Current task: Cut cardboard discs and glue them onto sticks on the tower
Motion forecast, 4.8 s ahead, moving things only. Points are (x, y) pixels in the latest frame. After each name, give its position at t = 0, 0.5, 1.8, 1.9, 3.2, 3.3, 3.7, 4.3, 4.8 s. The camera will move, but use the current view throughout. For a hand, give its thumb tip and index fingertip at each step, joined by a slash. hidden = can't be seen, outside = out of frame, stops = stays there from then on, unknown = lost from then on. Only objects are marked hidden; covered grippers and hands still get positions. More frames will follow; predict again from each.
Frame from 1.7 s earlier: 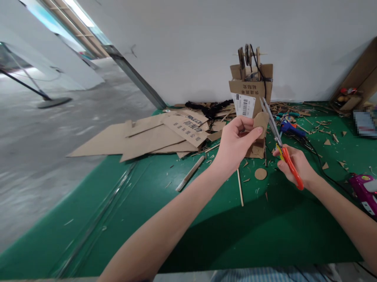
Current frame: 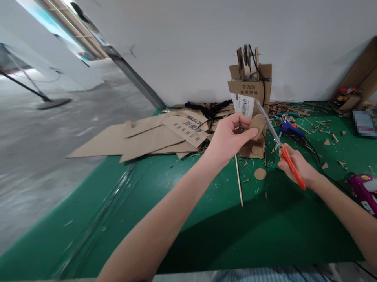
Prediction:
left hand: (260, 132)/(253, 129) (257, 130)/(253, 128) (259, 136)/(257, 133) (259, 135)/(258, 133) (258, 130)/(259, 124) (258, 128)/(258, 122) (258, 128)/(256, 134) (256, 129)/(255, 135) (266, 127)/(262, 131)
right hand: (273, 161)/(283, 160) (274, 162)/(283, 159) (275, 163)/(281, 159) (274, 163)/(280, 159) (272, 159)/(279, 163) (271, 159)/(278, 161) (273, 159)/(276, 158) (271, 163)/(279, 162) (273, 158)/(279, 161)

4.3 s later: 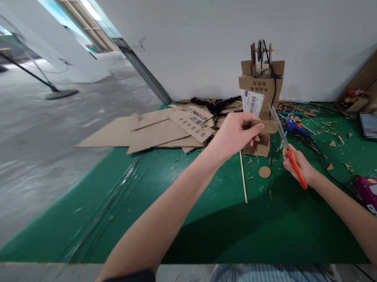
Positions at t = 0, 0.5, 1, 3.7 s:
left hand: (265, 127)/(263, 133) (276, 125)/(271, 128) (276, 130)/(274, 134) (275, 134)/(270, 144)

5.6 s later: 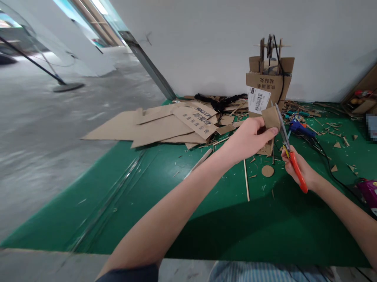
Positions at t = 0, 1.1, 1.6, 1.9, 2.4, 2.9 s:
left hand: (277, 130)/(271, 139) (277, 129)/(271, 140) (277, 123)/(274, 137) (279, 126)/(267, 140) (276, 121)/(265, 136) (278, 121)/(267, 139)

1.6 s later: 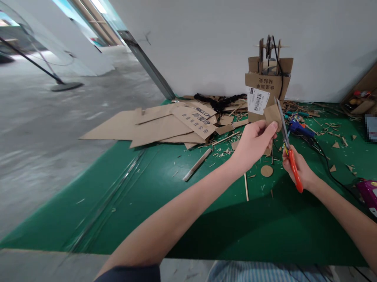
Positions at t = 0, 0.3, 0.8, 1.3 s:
left hand: (276, 123)/(273, 137) (277, 126)/(266, 140) (275, 121)/(264, 136) (277, 122)/(266, 139)

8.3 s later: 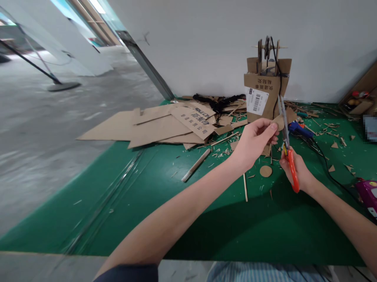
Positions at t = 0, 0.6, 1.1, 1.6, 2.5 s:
small brown cardboard piece: (278, 124) (278, 125) (274, 121) (274, 123) (271, 121)

